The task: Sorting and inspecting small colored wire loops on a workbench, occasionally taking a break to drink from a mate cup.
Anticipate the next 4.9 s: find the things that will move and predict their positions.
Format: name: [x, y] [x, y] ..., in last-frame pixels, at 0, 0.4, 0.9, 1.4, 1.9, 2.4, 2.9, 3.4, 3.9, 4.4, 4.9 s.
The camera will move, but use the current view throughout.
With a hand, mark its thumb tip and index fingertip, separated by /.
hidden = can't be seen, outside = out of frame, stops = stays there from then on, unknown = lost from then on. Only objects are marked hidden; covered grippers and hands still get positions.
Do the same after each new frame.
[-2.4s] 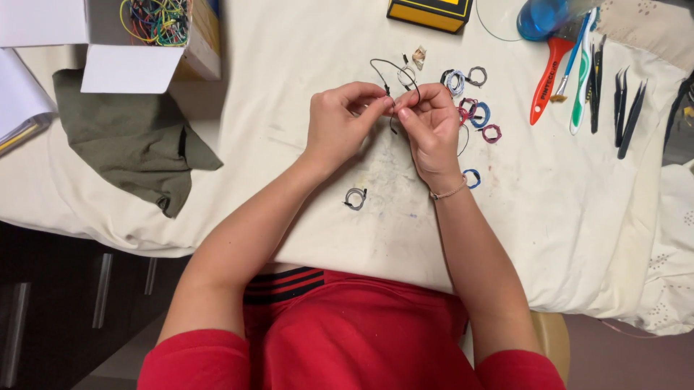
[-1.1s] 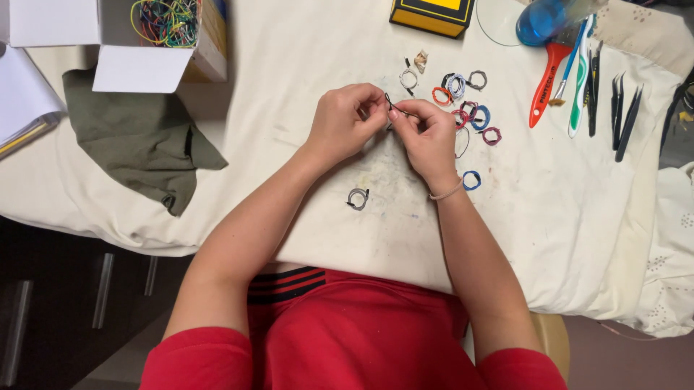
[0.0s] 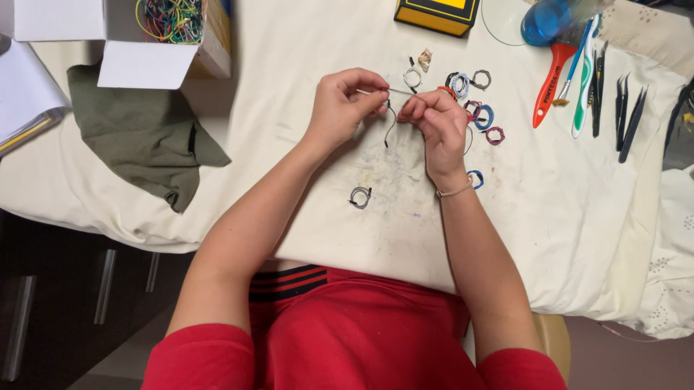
black jumper wire: [393, 104] [392, 75] [390, 98] [395, 96] [401, 103] [396, 120] [388, 128] [397, 112] [389, 111] [396, 116] [388, 113]
left hand: [387, 95]/[386, 91] [378, 87]/[376, 88] [381, 90]/[391, 98] [383, 89]/[375, 54] [396, 103]/[400, 99] [390, 109]/[396, 104] [391, 110]/[396, 105] [392, 119]/[391, 116] [386, 106]/[384, 104] [387, 99]/[389, 104] [378, 95]/[382, 112]
right hand: [425, 112]/[417, 111] [402, 109]/[412, 104] [396, 102]/[406, 99] [403, 102]/[405, 103] [403, 106]/[407, 93] [397, 108]/[403, 109] [397, 117]/[404, 120] [401, 117]/[401, 117] [396, 114]/[400, 110] [398, 118]/[401, 117] [393, 134]/[400, 137]

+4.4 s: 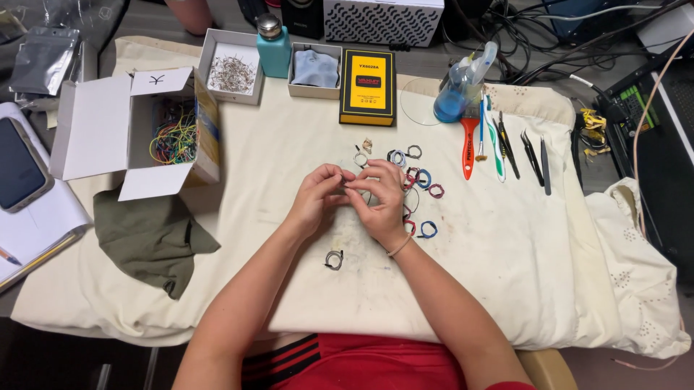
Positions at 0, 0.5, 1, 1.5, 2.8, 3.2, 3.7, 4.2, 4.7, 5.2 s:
black jumper wire: [348, 185] [342, 185] [336, 173] [322, 167] hidden hidden hidden hidden hidden hidden
white jumper wire: [360, 158] [360, 158] [360, 158] [360, 158] [354, 161] [361, 161] [344, 167] [351, 176] [353, 183] [336, 174]
open cardboard box of wires: [165, 132] [165, 132] [165, 132] [165, 132] [165, 125] [149, 135] stops
left hand: [340, 175]/[343, 178] [334, 174]/[340, 185] [336, 174]/[336, 176] [306, 157]/[323, 158] [127, 131]/[134, 96] [331, 165]/[328, 147] [340, 173]/[341, 171] [344, 180]/[349, 180] [343, 184]/[343, 185] [325, 174]/[328, 176]
right hand: [349, 187]/[350, 185] [347, 199]/[354, 200] [344, 188]/[361, 199] [357, 177]/[347, 185] [350, 185]/[349, 175] [361, 172]/[366, 155] [347, 185]/[356, 165] [350, 177]/[355, 171] [352, 183]/[357, 175] [353, 177]/[354, 174]

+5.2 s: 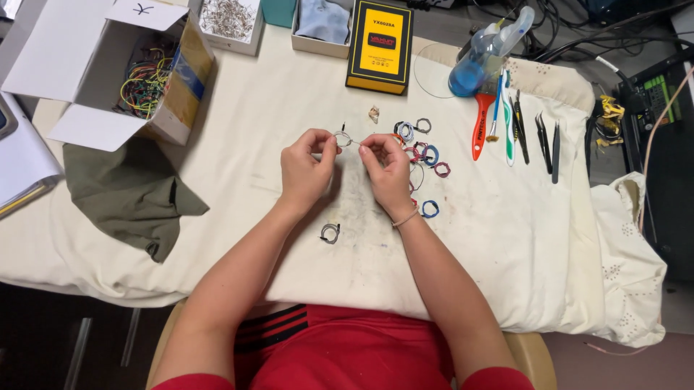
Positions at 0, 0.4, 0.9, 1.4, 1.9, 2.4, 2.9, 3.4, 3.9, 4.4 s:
white jumper wire: [343, 140] [350, 146] [354, 149] [355, 147] [358, 154] [354, 149] [356, 147] [350, 144] [348, 149] [353, 150]
left hand: [333, 139]/[336, 142] [342, 148]/[345, 150] [345, 153]/[343, 158] [346, 152]/[344, 159] [351, 150]/[358, 146] [348, 148]/[353, 149] [350, 145]/[353, 140] [346, 148]/[335, 137] [344, 150]/[341, 134] [348, 151]/[349, 149]
right hand: [362, 145]/[363, 142] [360, 146]/[360, 142] [356, 151]/[358, 137] [357, 151]/[352, 137] [362, 160]/[356, 163] [362, 147]/[366, 143] [368, 143]/[378, 133] [356, 151]/[356, 138] [352, 157]/[353, 150] [359, 151]/[355, 147]

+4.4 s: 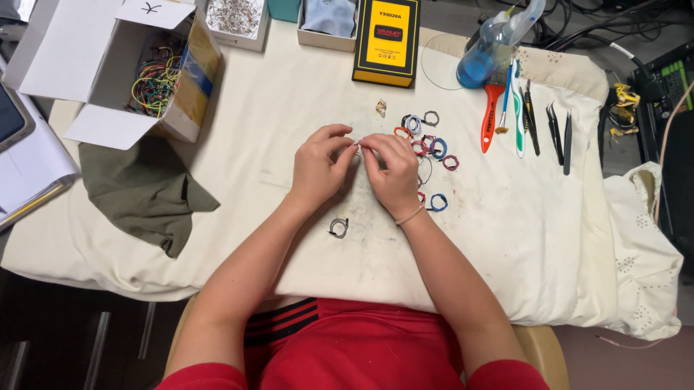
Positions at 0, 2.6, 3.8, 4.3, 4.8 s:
beige wire bundle: [381, 108] [371, 131] [365, 141] stops
left hand: [353, 146]/[353, 144] [242, 53]/[227, 36] [357, 146]/[366, 136] [363, 151]/[368, 136] [360, 147]/[360, 135]
right hand: [363, 145]/[359, 142] [375, 130]/[381, 129] [360, 143]/[372, 135] [371, 136]/[375, 138] [370, 139]/[371, 142]

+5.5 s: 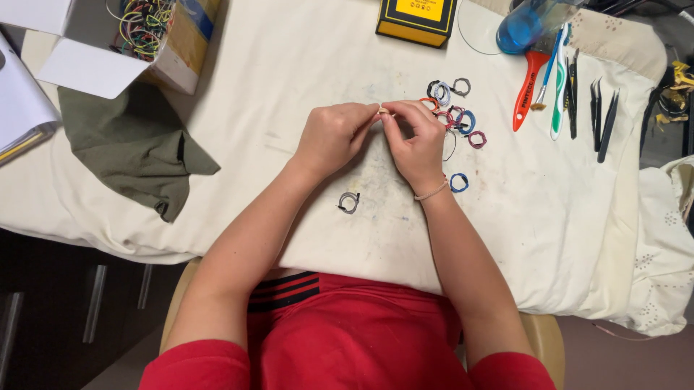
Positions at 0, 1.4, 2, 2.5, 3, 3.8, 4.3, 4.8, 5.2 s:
beige wire bundle: [382, 109] [384, 108] [361, 110] hidden hidden hidden hidden hidden hidden
gray jumper wire: [348, 203] [348, 203] [348, 203] [348, 203] [344, 163] [377, 110] [383, 115] [378, 119] [376, 118]
left hand: [375, 116]/[383, 111] [371, 115]/[381, 112] [333, 94]/[326, 109] unknown
right hand: [384, 112]/[383, 104] [380, 114]/[385, 101] [395, 111]/[386, 104] [355, 161]/[347, 155] [352, 157]/[351, 153] [378, 119]/[383, 101] [389, 116]/[394, 94] [387, 113]/[388, 108] [376, 118]/[378, 107]

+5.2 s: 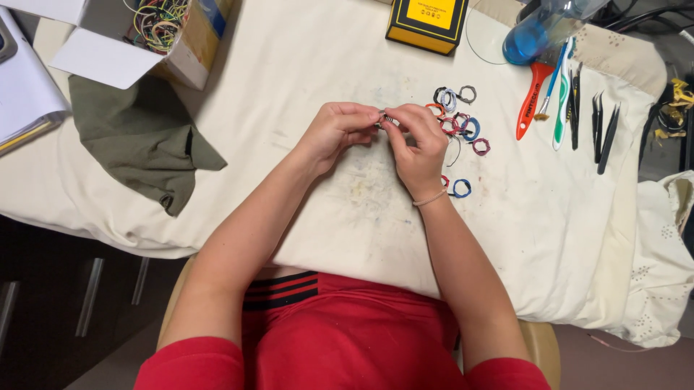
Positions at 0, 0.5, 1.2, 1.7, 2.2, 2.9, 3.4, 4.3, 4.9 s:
gray jumper wire: [384, 119] [378, 105] [379, 113] [381, 121] [403, 109] [384, 121] [356, 88] outside hidden
left hand: [378, 115]/[382, 115] [370, 103]/[373, 104] [374, 109]/[375, 103] [377, 125]/[382, 115] [373, 112]/[376, 112] [382, 118]/[389, 110] [326, 67]/[339, 73] outside/[161, 26] outside
right hand: [384, 119]/[386, 109] [428, 110]/[434, 109] [385, 122]/[388, 114] [386, 119]/[387, 120] [418, 105]/[417, 107] [390, 116]/[393, 117] [408, 112]/[406, 143] outside/[173, 7] [239, 73]/[251, 51]

